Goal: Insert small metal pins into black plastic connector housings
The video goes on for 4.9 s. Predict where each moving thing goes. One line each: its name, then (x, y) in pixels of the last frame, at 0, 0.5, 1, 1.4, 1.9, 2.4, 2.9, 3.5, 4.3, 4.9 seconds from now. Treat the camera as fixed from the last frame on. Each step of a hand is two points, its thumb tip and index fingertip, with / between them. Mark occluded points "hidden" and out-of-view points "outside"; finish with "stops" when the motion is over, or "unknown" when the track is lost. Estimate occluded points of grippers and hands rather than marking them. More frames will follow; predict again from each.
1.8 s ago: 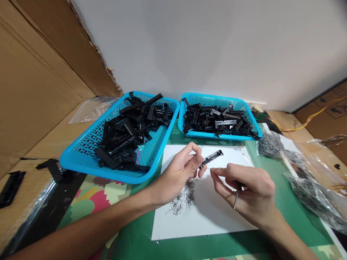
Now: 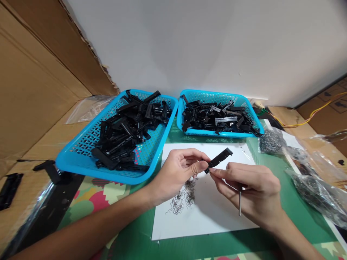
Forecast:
black plastic connector housing: (219, 159) (215, 156) (215, 156) (218, 159) (219, 161) (210, 163) (207, 162) (202, 166) (204, 151) (210, 149)
thin metal rod tool: (240, 201) (233, 195) (229, 206) (235, 198) (234, 192) (221, 173) hidden hidden hidden hidden
left hand: (216, 165)/(210, 162) (211, 158)/(212, 160) (216, 167)/(212, 161) (214, 162)/(213, 166) (210, 158)/(213, 167) (201, 165)/(203, 161) (200, 168)/(204, 164) (202, 169)/(206, 166) (199, 158)/(198, 154) (204, 161)/(212, 164)
right hand: (219, 174)/(211, 180) (216, 170)/(209, 171) (216, 174)/(214, 182) (215, 174)/(211, 174) (229, 168)/(216, 165) (215, 164)/(209, 163) (225, 156)/(214, 153) (206, 158)/(208, 161) (232, 159)/(228, 163) (220, 170)/(219, 174)

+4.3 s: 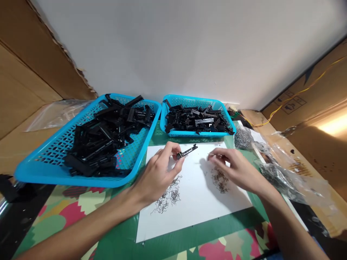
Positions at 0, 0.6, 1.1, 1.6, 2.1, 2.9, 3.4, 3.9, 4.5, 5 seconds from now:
black plastic connector housing: (187, 152) (192, 149) (192, 154) (189, 151) (190, 160) (187, 168) (190, 167) stops
thin metal rod tool: hidden hidden (206, 165) (210, 161) (213, 158) (203, 168) (202, 161) (204, 154) (208, 151) (207, 149)
left hand: (181, 159)/(180, 155) (186, 161)/(194, 162) (190, 160)/(184, 174) (188, 160)/(187, 171) (188, 165)/(193, 158) (193, 174)/(191, 176) (192, 170)/(195, 171) (193, 174)/(195, 171) (186, 170)/(195, 169) (188, 168)/(193, 170)
right hand: (211, 157)/(209, 161) (200, 167)/(200, 170) (193, 164)/(190, 164) (189, 160)/(188, 163) (202, 155)/(203, 160) (197, 162)/(201, 170) (200, 161)/(201, 166) (204, 151)/(203, 156) (202, 153)/(200, 161) (202, 149)/(199, 156)

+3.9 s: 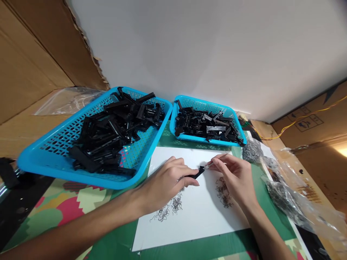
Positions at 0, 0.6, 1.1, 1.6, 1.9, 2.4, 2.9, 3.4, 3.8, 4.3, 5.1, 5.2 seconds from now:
black plastic connector housing: (196, 173) (197, 172) (197, 171) (203, 169) hidden hidden hidden hidden hidden hidden hidden hidden
black plastic connector housing: hidden hidden hidden hidden hidden hidden (144, 117) (186, 157) (186, 157) (185, 162) (187, 156) (187, 156)
left hand: (199, 182)/(201, 178) (192, 176)/(201, 176) (195, 174)/(199, 177) (198, 175)/(206, 161) (182, 150)/(188, 144) (130, 126)/(124, 131) (159, 118)/(150, 122) (196, 156)/(194, 154) (191, 157)/(195, 153) (191, 165)/(195, 166) (182, 166)/(191, 170) (182, 167)/(189, 176)
right hand: (214, 159)/(212, 164) (211, 161)/(207, 168) (212, 157)/(207, 164) (213, 170)/(210, 166) (231, 141)/(230, 142) (238, 136)/(234, 132) (225, 174)/(224, 177) (189, 181)/(185, 179) (194, 183)/(188, 187) (195, 185)/(189, 190) (195, 192)/(192, 200) (194, 190)/(195, 198)

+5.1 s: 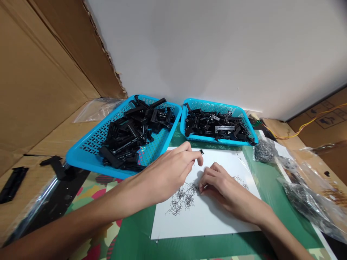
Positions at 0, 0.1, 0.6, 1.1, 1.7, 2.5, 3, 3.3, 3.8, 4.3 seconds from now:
black plastic connector housing: (197, 154) (197, 154) (199, 155) (201, 164) (203, 163) (202, 160) (207, 163) (210, 165) (211, 170) (213, 173)
left hand: (193, 162)/(201, 167) (193, 164)/(200, 172) (194, 162)/(202, 173) (214, 169)/(215, 176) (214, 167)/(215, 176) (210, 167)/(216, 170) (214, 180)/(213, 163) (216, 185)/(219, 166) (215, 191)/(221, 170) (219, 197)/(224, 176)
right hand: (206, 188)/(203, 195) (205, 186)/(206, 193) (206, 191)/(207, 199) (218, 169)/(216, 175) (217, 170)/(215, 173) (220, 171)/(218, 172) (218, 180)/(214, 182) (216, 182)/(212, 184) (216, 185)/(213, 187) (215, 193)/(217, 196)

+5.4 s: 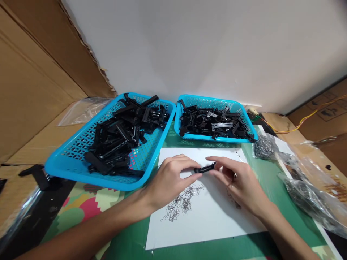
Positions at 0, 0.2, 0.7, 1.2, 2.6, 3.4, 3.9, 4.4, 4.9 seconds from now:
black plastic connector housing: (205, 169) (205, 169) (205, 172) (200, 177) (201, 156) (203, 157) (209, 162) (206, 157) (207, 158)
thin metal rod tool: hidden hidden (229, 160) (216, 162) (210, 176) (208, 175) (211, 177) (213, 174) (223, 187)
left hand: (202, 175)/(204, 170) (201, 174)/(204, 170) (203, 178)/(203, 176) (203, 180)/(201, 182) (200, 167)/(205, 164) (198, 170)/(205, 170) (202, 177)/(206, 178) (201, 170)/(206, 172) (204, 171)/(205, 169)
right hand: (213, 170)/(206, 164) (219, 164)/(212, 161) (220, 164)/(215, 162) (206, 168)/(207, 174) (208, 181)/(203, 181) (208, 177)/(205, 181) (211, 175)/(210, 178) (211, 173)/(206, 173) (216, 177)/(213, 181)

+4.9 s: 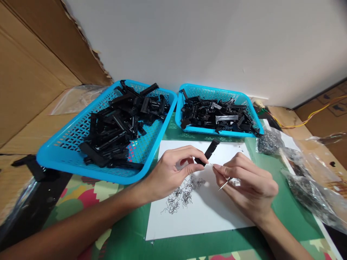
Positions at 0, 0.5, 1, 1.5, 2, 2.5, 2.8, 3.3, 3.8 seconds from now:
black plastic connector housing: (209, 152) (210, 157) (211, 163) (211, 164) (211, 167) (209, 166) (209, 169) (204, 171) (202, 172)
thin metal rod tool: (225, 183) (218, 186) (217, 192) (217, 187) (221, 180) (226, 165) (229, 156) (221, 156) (220, 159)
left hand: (206, 166)/(207, 164) (209, 171)/(199, 158) (210, 180)/(205, 160) (204, 175)/(203, 168) (207, 169)/(204, 168) (202, 170)/(204, 167) (204, 174)/(205, 171) (204, 174)/(203, 177) (204, 175)/(202, 177)
right hand: (218, 172)/(215, 176) (213, 175)/(209, 180) (210, 181)/(209, 186) (208, 179)/(206, 184) (215, 171)/(210, 173) (223, 163)/(209, 158) (219, 161)/(214, 162) (212, 162)/(210, 168) (211, 166)/(207, 170)

